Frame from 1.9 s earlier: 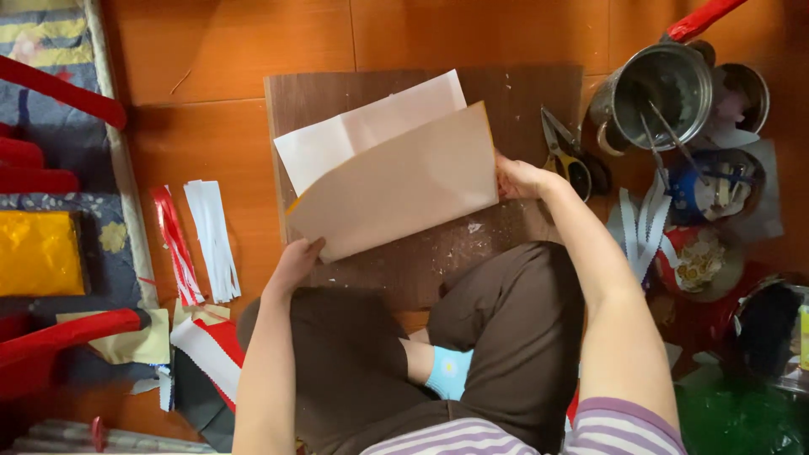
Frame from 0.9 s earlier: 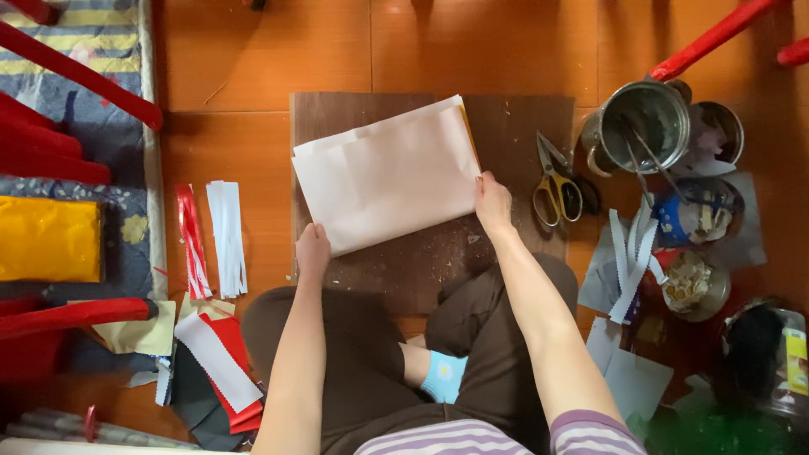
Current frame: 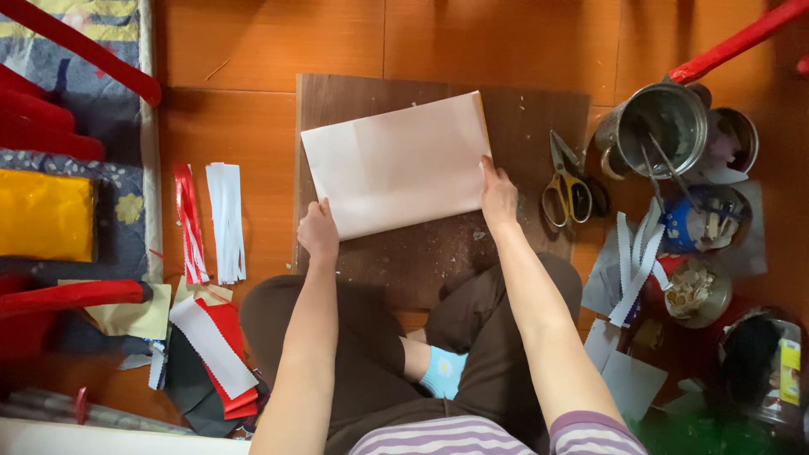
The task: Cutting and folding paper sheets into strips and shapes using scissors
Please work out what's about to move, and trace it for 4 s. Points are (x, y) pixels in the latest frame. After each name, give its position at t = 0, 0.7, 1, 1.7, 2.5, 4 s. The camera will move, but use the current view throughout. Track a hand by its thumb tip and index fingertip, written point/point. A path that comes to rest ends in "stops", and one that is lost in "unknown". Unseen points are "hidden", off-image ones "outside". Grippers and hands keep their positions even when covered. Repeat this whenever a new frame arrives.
left hand: (327, 200)/(323, 216) (403, 220)/(407, 194) (406, 222)/(408, 197) (407, 226)/(409, 195) (393, 223)/(379, 191) (329, 228)/(314, 225)
right hand: (488, 176)/(482, 157) (489, 180)/(485, 156) (489, 180)/(484, 154) (490, 178)/(491, 158) (446, 222)/(458, 203) (350, 272)/(333, 242)

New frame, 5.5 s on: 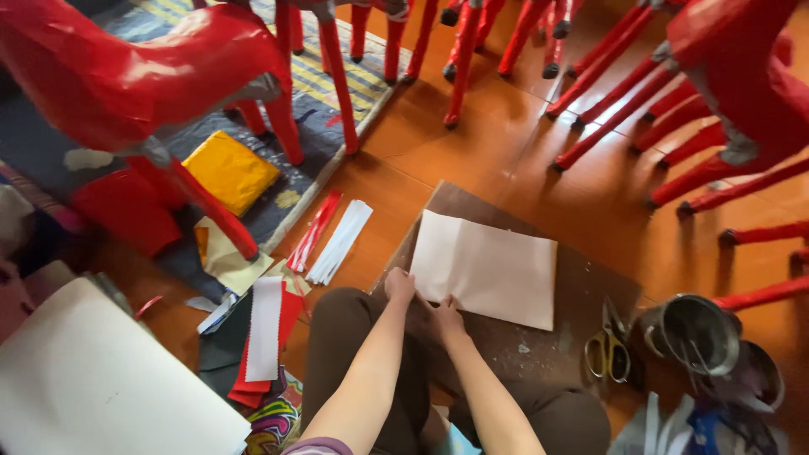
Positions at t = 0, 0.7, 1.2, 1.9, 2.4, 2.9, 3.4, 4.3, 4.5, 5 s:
folded white paper sheet with gold backing: (484, 269) (535, 302) (483, 378) (499, 370) (566, 309) (511, 285) (485, 283) (490, 277) stops
yellow-handled scissors: (607, 345) (607, 345) (607, 345) (607, 345) (607, 345) (607, 345) (607, 345) (619, 452) (617, 450) (612, 444)
black-handled pinking shears: (631, 351) (631, 351) (631, 351) (631, 351) (631, 351) (631, 351) (631, 351) (631, 351) (631, 351) (621, 324)
left hand: (415, 275)/(409, 276) (470, 286)/(479, 286) (423, 339)/(425, 334) (335, 301)/(329, 273) (439, 301)/(441, 289) (436, 288)/(432, 280) (425, 282)/(419, 274) (427, 275)/(421, 268) (428, 275)/(422, 269) (434, 282)/(433, 274)
right hand: (416, 317)/(417, 290) (505, 294)/(501, 288) (550, 399)/(553, 361) (600, 421)/(587, 396) (673, 368)/(664, 358) (591, 327)/(590, 321) (533, 310)/(529, 309) outside/(623, 446) (620, 426)/(624, 424) (617, 353)/(621, 327)

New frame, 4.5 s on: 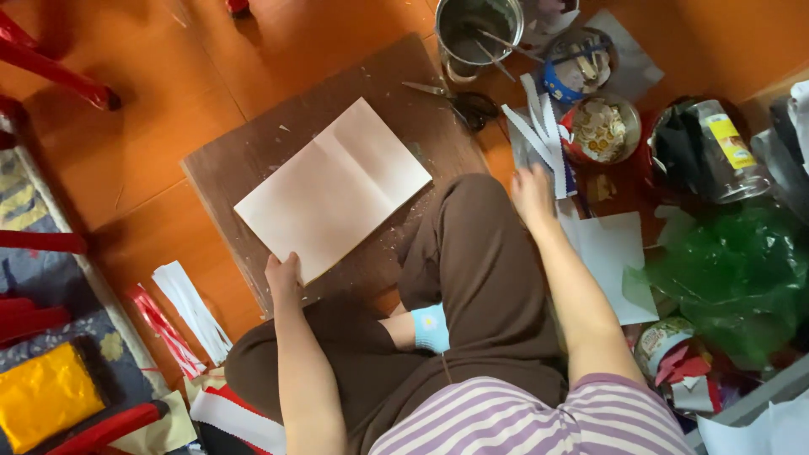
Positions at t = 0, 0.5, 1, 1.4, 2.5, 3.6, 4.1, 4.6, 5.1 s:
folded white paper sheet with gold backing: (334, 191) (328, 190) (324, 179) (326, 177) (325, 176) (336, 189) (334, 202) stops
yellow-handled scissors: (521, 205) (513, 212) (504, 219) stops
black-handled pinking shears: (458, 101) (439, 106) (332, 173) (307, 225) (329, 271) (326, 272) (315, 268) (304, 248) (304, 236)
left hand: (294, 257)/(285, 256) (301, 259)/(295, 252) (300, 244)/(290, 241) (315, 247)/(297, 244) (314, 250)/(296, 244) (311, 254)/(276, 238) (299, 252)/(262, 233) stops
right hand: (512, 178)/(514, 172) (462, 130)/(444, 107) (367, 196)/(340, 170) (343, 247)/(315, 226) (326, 288)/(337, 285) (322, 286)/(331, 287) (306, 279)/(319, 280) (288, 267)/(307, 260) (293, 251)/(302, 227)

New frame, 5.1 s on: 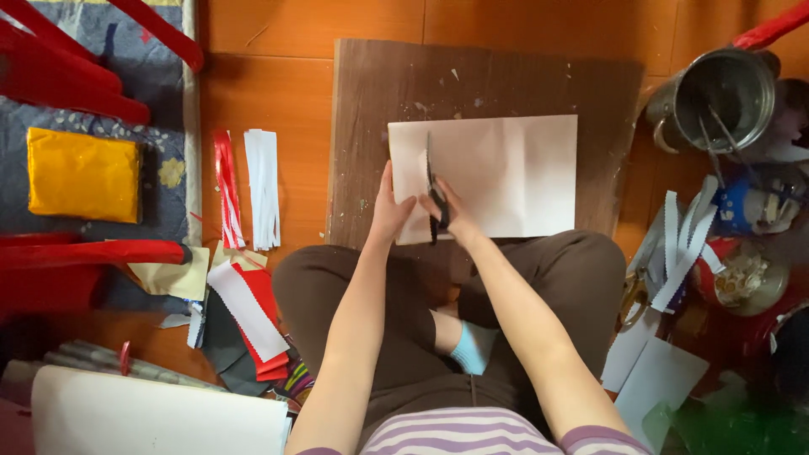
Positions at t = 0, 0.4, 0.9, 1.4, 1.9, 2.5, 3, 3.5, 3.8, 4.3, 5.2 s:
folded white paper sheet with gold backing: (485, 177) (489, 179) (492, 197) (470, 228) stops
black-handled pinking shears: (434, 190) (430, 184) (426, 187) (424, 263) (414, 308) (402, 298) (398, 307) (406, 296) (398, 302) (375, 357) (373, 367)
white paper strip with zigzag edge: hidden (410, 179) (404, 192) (379, 200) (357, 271) (369, 256) (354, 266) (369, 282) (343, 265) (255, 314) (272, 311)
left hand: (412, 200)/(388, 159) (415, 197)/(390, 156) (413, 204)/(387, 165) (382, 221)/(356, 192) (369, 305)/(369, 273) (380, 264)/(386, 246) (362, 267)/(386, 261) (387, 285)/(376, 266) (361, 266)/(345, 250) (282, 313)/(240, 292) (313, 324)/(273, 302)
right hand: (413, 196)/(428, 176) (412, 192)/(428, 160) (408, 192)/(423, 159) (408, 261)/(397, 242) (396, 320)/(386, 279) (393, 330)/(398, 275) (391, 337)/(397, 281) (398, 325)/(410, 270) (387, 334)/(399, 276) (374, 389)/(356, 339) (369, 404)/(350, 339)

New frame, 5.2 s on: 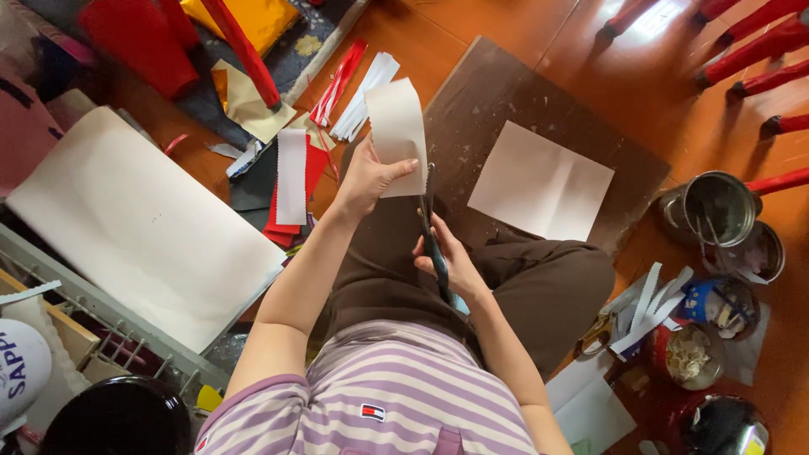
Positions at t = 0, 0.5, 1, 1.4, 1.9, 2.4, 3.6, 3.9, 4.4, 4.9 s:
black-handled pinking shears: (430, 238) (428, 229) (431, 229) (423, 234) (421, 236) (410, 239) (409, 237) (407, 234) (398, 229) (385, 225)
white paper strip with zigzag edge: (399, 136) (398, 134) (403, 164) (385, 143) (391, 176) (375, 190) (383, 220) (382, 227) (372, 231) (363, 239)
left hand: (421, 165)/(402, 132) (423, 167)/(405, 134) (423, 194)/(408, 163) (413, 161)/(390, 128) (416, 192)/(398, 170) (389, 157)/(367, 129) (383, 165)/(355, 132) (384, 172)/(358, 139) (377, 177)/(357, 146) (369, 186)/(352, 156)
right hand: (410, 264)/(421, 209) (410, 258)/(421, 213) (413, 252)/(420, 212) (408, 258)/(418, 219) (403, 257)/(411, 220) (397, 265)/(402, 230) (392, 257)/(401, 225) (392, 254)/(401, 225) (380, 250)/(387, 222) (368, 240)/(371, 222)

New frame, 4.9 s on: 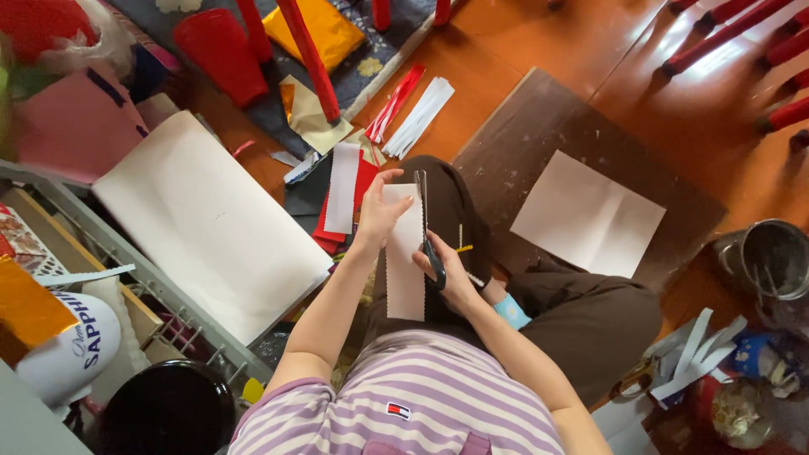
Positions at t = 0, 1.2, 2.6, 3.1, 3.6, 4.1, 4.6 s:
black-handled pinking shears: (427, 240) (581, 260) (540, 284) (513, 290) stops
white paper strip with zigzag edge: (404, 252) (547, 274) (484, 225) (483, 223) (476, 215) (485, 227) (489, 233)
thin gold paper trimmings: (461, 240) (436, 205) (287, 177) stops
left hand: (415, 202)/(403, 171) (417, 220)/(415, 216) (475, 214)/(477, 170) (473, 210)/(476, 164) (458, 208)/(484, 176) (462, 224)/(504, 199) (465, 227)/(507, 206)
right hand: (410, 253)/(413, 236) (562, 268)/(565, 260) (514, 325)/(520, 266) (494, 344)/(498, 276) (505, 344)/(494, 279) (527, 345)/(477, 283) (522, 342)/(480, 279)

